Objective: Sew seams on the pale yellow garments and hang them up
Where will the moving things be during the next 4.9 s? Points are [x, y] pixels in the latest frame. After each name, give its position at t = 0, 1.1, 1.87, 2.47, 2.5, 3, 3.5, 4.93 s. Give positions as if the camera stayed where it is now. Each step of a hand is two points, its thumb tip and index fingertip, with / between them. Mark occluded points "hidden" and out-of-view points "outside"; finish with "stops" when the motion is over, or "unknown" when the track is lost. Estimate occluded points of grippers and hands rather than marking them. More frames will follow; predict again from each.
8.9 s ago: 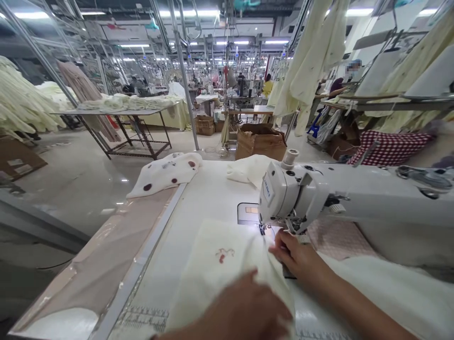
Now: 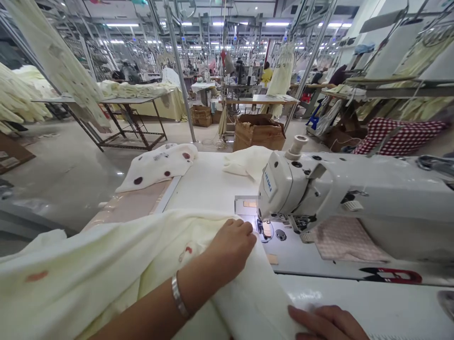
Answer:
pale yellow printed garment: [142, 264] [170, 262] [169, 269] [168, 236] [168, 230] [168, 208] [126, 266] [160, 327]
left hand: [251, 245]/[254, 246] [280, 310]/[264, 301] [266, 280]/[264, 255] [254, 243]/[253, 217] [253, 239]/[253, 213] [245, 200]/[247, 185] [251, 237]/[246, 228] [188, 241]/[199, 255]

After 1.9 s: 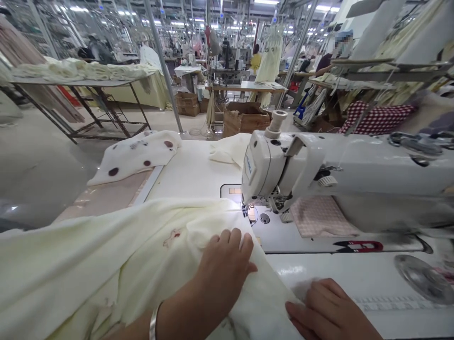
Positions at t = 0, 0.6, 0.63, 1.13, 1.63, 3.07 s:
pale yellow printed garment: [149, 260] [146, 226] [146, 221] [147, 198] [97, 261] [129, 320]
left hand: [249, 260]/[247, 238] [237, 228]/[238, 202] [237, 223]/[238, 199] [230, 187]/[232, 172] [234, 221]/[230, 213] [156, 228]/[173, 242]
right hand: [300, 310]/[288, 309] [261, 270]/[253, 268] [258, 264]/[251, 262] [248, 228]/[241, 226] [266, 286]/[273, 276] [302, 300]/[268, 295]

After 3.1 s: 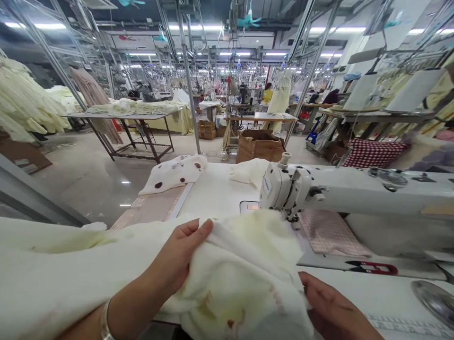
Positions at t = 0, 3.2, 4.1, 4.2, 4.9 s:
pale yellow printed garment: [195, 274] [181, 239] [177, 248] [177, 246] [178, 240]
left hand: [214, 218]/[219, 231] [267, 246]/[265, 234] [293, 320]/[281, 285] [290, 315]/[281, 281] [273, 295]/[275, 264]
right hand: [309, 283]/[284, 284] [293, 295]/[286, 295] [305, 309]/[290, 307] [305, 308]/[290, 308] [291, 293]/[279, 289]

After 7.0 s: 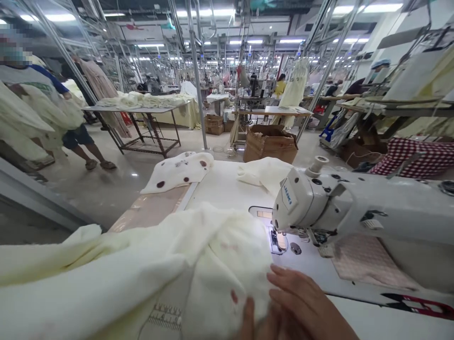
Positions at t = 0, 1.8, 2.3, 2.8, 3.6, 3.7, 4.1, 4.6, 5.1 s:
pale yellow printed garment: [163, 260] [107, 314] [77, 323] [144, 266] [158, 262] [160, 261] [167, 258] [172, 263] [173, 264]
left hand: [287, 311]/[293, 305] [297, 328]/[302, 326] [244, 280]/[248, 289] [262, 238]/[262, 239] [277, 270]/[278, 249] [278, 268]/[277, 246] [279, 269]/[274, 260] [278, 282]/[275, 281] [275, 276]/[277, 273]

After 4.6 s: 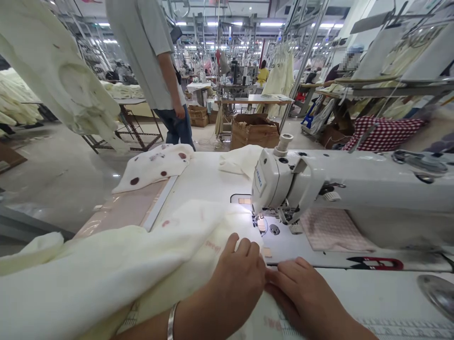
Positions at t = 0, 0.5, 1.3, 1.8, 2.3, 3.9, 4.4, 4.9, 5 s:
pale yellow printed garment: [145, 264] [147, 265] [139, 249] [146, 238] [147, 231] [211, 177] [212, 180] [195, 204] [173, 224]
left hand: [257, 266]/[255, 266] [255, 261]/[256, 257] [247, 225]/[250, 225] [246, 229]/[249, 220] [246, 214]/[246, 210] unknown
right hand: [272, 279]/[265, 278] [272, 273]/[262, 272] [261, 253]/[261, 244] unknown

